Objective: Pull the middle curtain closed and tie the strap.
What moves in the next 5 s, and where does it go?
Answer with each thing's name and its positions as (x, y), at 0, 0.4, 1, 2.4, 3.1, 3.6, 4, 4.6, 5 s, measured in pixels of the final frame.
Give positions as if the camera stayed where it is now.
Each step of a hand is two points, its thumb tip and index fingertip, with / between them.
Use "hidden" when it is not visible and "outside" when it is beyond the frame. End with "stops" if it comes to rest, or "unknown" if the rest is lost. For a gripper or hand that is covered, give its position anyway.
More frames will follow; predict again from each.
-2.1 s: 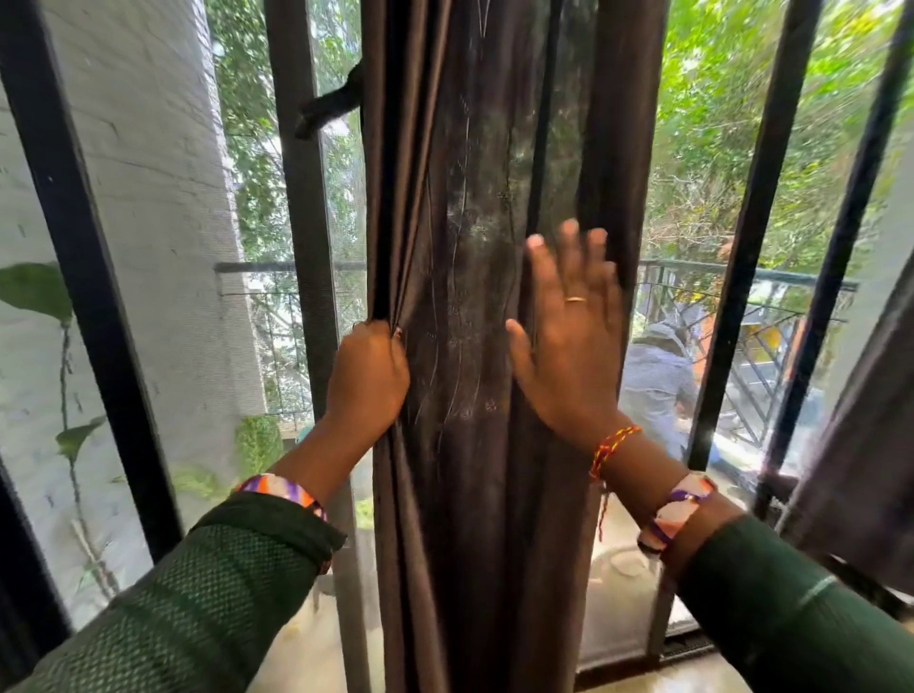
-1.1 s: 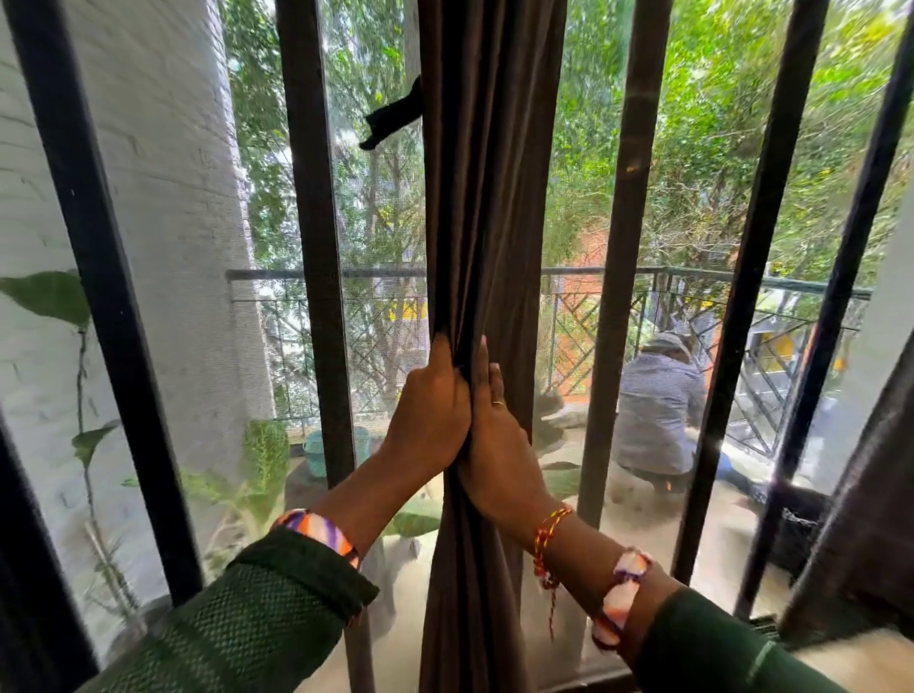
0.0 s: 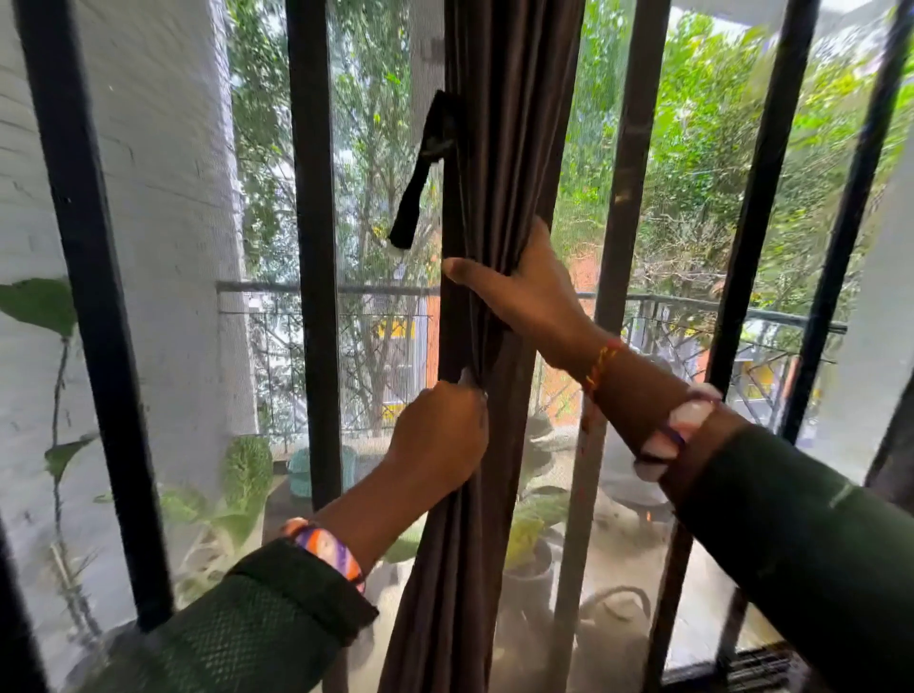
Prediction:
dark brown curtain: (488, 350) (497, 295) (543, 226) (721, 180) outside (777, 157) (750, 141) stops
dark fabric tie strap: (423, 169) (423, 169) (528, 87) (622, 3) outside outside outside outside outside
left hand: (480, 379)/(472, 366) (495, 247)/(471, 259) (545, 89)/(535, 86) outside/(638, 44) (829, 17)/outside (727, 63)/(760, 19) outside outside outside
right hand: (441, 258)/(496, 225) (514, 256)/(500, 221) (541, 254)/(514, 218) (679, 153)/(689, 158) outside outside outside outside (688, 48)/(727, 39)

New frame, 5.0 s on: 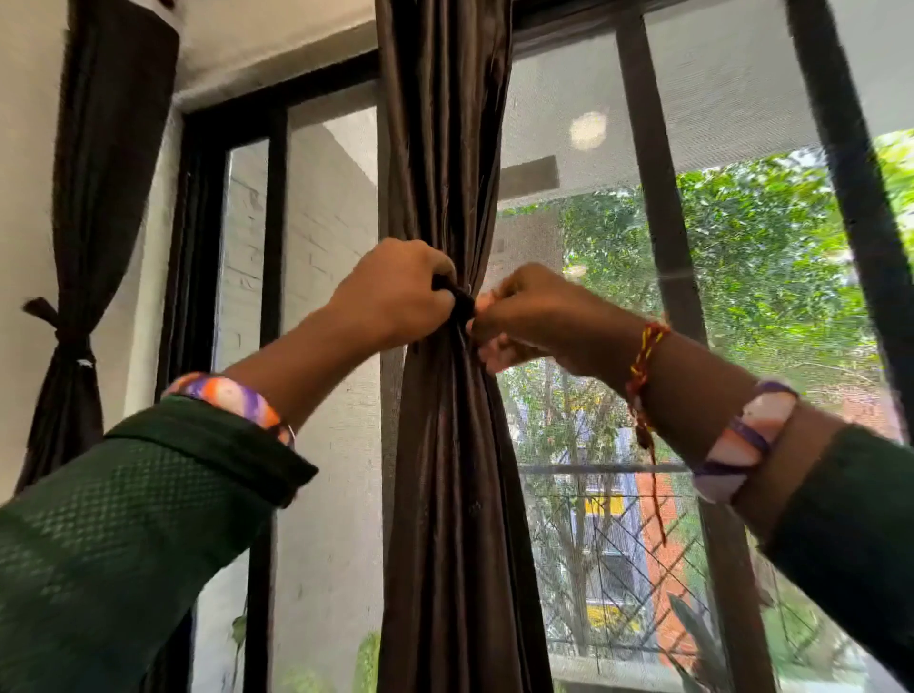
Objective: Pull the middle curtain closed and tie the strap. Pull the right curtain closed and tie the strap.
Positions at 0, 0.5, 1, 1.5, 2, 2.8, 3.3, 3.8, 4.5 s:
dark fabric tie strap: (457, 300) (451, 309) (445, 293) (520, 328) (520, 328) hidden hidden hidden hidden
left hand: (449, 282)/(453, 281) (430, 294)/(453, 281) (375, 278)/(367, 267) (450, 217)/(445, 222) (708, 27)/(699, 56) outside outside outside outside
right hand: (470, 334)/(477, 330) (459, 328)/(476, 328) (494, 327)/(502, 329) (531, 199)/(530, 208) (759, 15)/(734, 22) unknown

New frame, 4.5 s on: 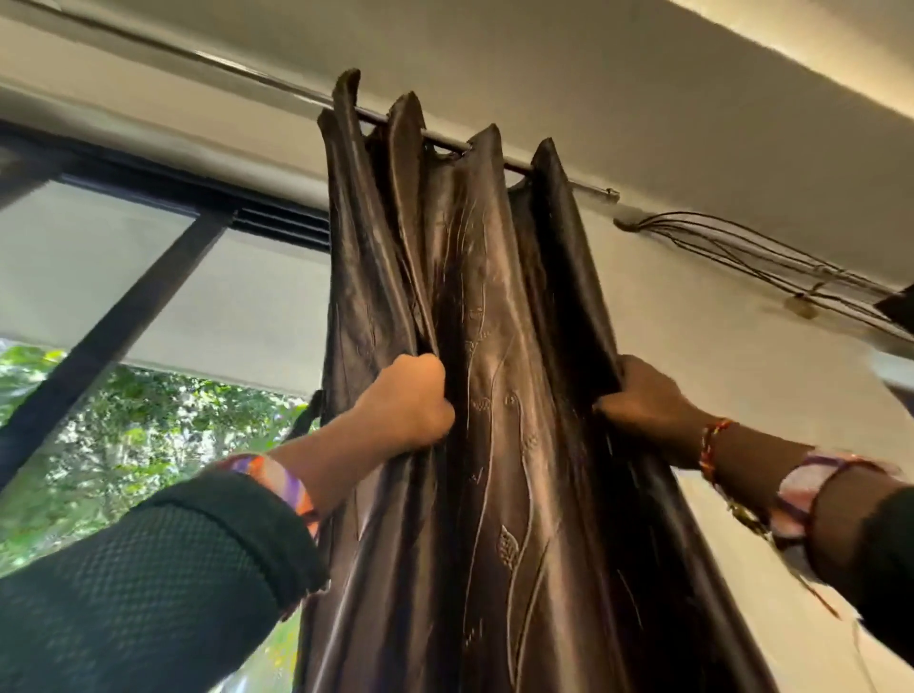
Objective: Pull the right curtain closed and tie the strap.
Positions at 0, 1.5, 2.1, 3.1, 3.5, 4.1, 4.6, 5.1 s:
dark brown curtain: (500, 429) outside outside outside outside outside hidden hidden
left hand: (438, 394)/(430, 386) outside outside outside outside unknown
right hand: (581, 410)/(595, 384) outside outside outside outside unknown

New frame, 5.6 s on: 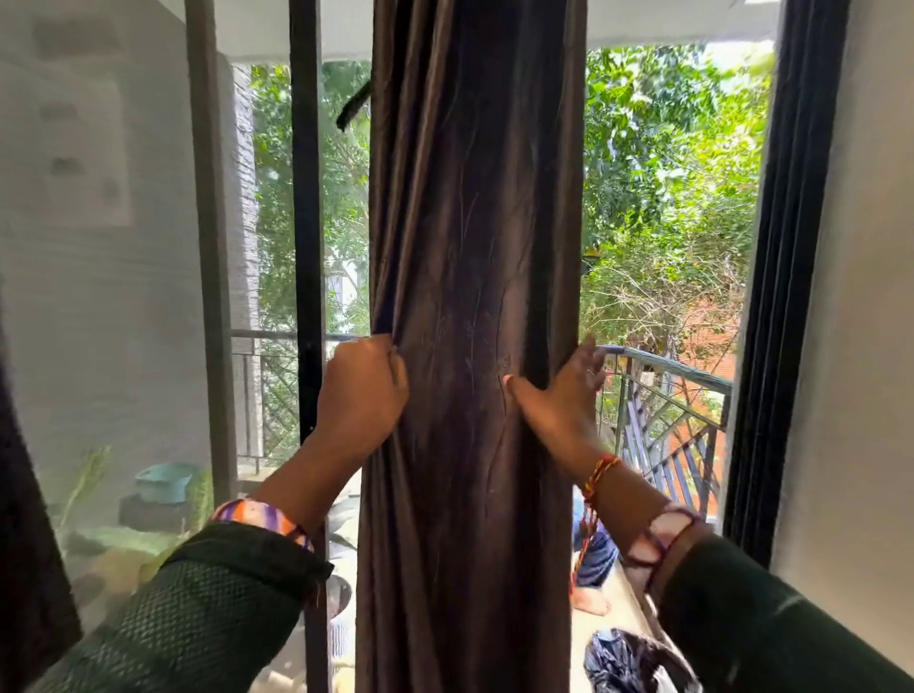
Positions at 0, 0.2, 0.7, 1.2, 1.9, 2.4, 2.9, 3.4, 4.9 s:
dark brown curtain: (471, 357) (469, 358) (480, 357) (472, 368) (468, 319) (480, 194) (490, 138) (480, 127) (486, 92)
dark fabric tie strap: (353, 106) (353, 106) (353, 106) (353, 106) (353, 106) (353, 106) (353, 106) (410, 88) hidden
left hand: (389, 341)/(387, 366) (400, 344)/(397, 363) (450, 344)/(458, 366) (444, 362)/(440, 344) (520, 373)/(483, 374) (577, 40)/(500, 75) (526, 96)/(515, 95) (423, 63)/(382, 34) (461, 3)/(464, 21)
right hand: (504, 377)/(575, 338) (537, 386)/(542, 350) (460, 448)/(481, 351) (441, 528)/(457, 433) (475, 214)/(518, 188) (479, 211)/(481, 190) (465, 4)/(492, 45) (506, 81)/(494, 80) unknown

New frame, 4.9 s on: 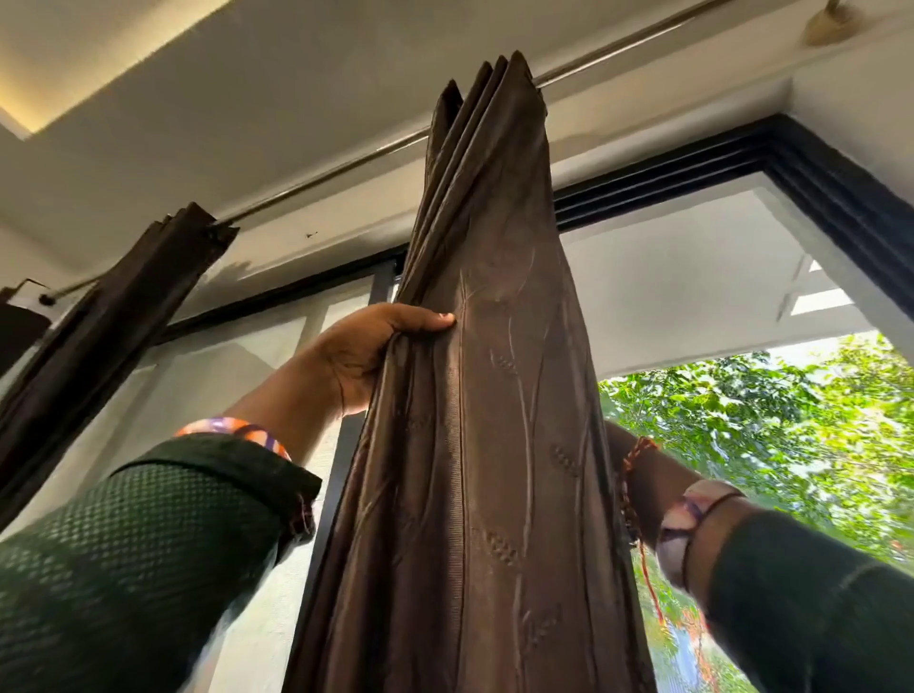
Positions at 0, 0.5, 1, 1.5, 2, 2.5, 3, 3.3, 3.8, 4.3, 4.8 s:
dark brown curtain: (486, 429) (519, 398) (491, 404) (511, 417) (522, 408) (497, 411) stops
dark fabric tie strap: hidden hidden (626, 413) (557, 281) (496, 305) (476, 295) (492, 298) (476, 309) (482, 322) (497, 348) (478, 381)
left hand: (456, 336)/(465, 353) (482, 303)/(492, 316) (451, 344)/(442, 343) (478, 364)/(446, 330) (463, 383)/(497, 343) (475, 318)/(465, 313) (488, 307)/(490, 289) (478, 326)/(468, 311) (488, 336)/(459, 319) (478, 354)/(472, 342) (492, 378)/(478, 385)

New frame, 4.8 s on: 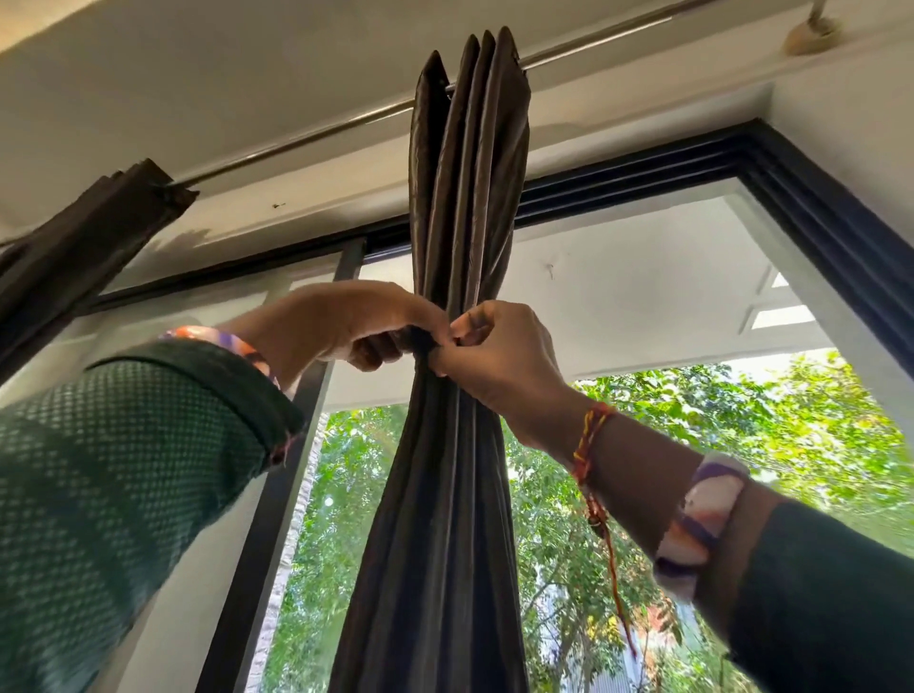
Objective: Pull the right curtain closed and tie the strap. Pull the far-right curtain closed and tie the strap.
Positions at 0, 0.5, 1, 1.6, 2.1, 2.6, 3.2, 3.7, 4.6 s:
dark brown curtain: (454, 429) (454, 429) (454, 429) (439, 536) outside hidden hidden hidden hidden
dark fabric tie strap: (428, 346) (423, 346) (415, 324) (450, 378) hidden hidden hidden hidden hidden
left hand: (447, 348)/(428, 351) (444, 328)/(427, 353) (376, 300)/(385, 280) (497, 489)/(479, 491) outside unknown
right hand: (428, 353)/(444, 342) (427, 350)/(439, 335) (456, 348)/(461, 348) (473, 506)/(473, 498) outside unknown

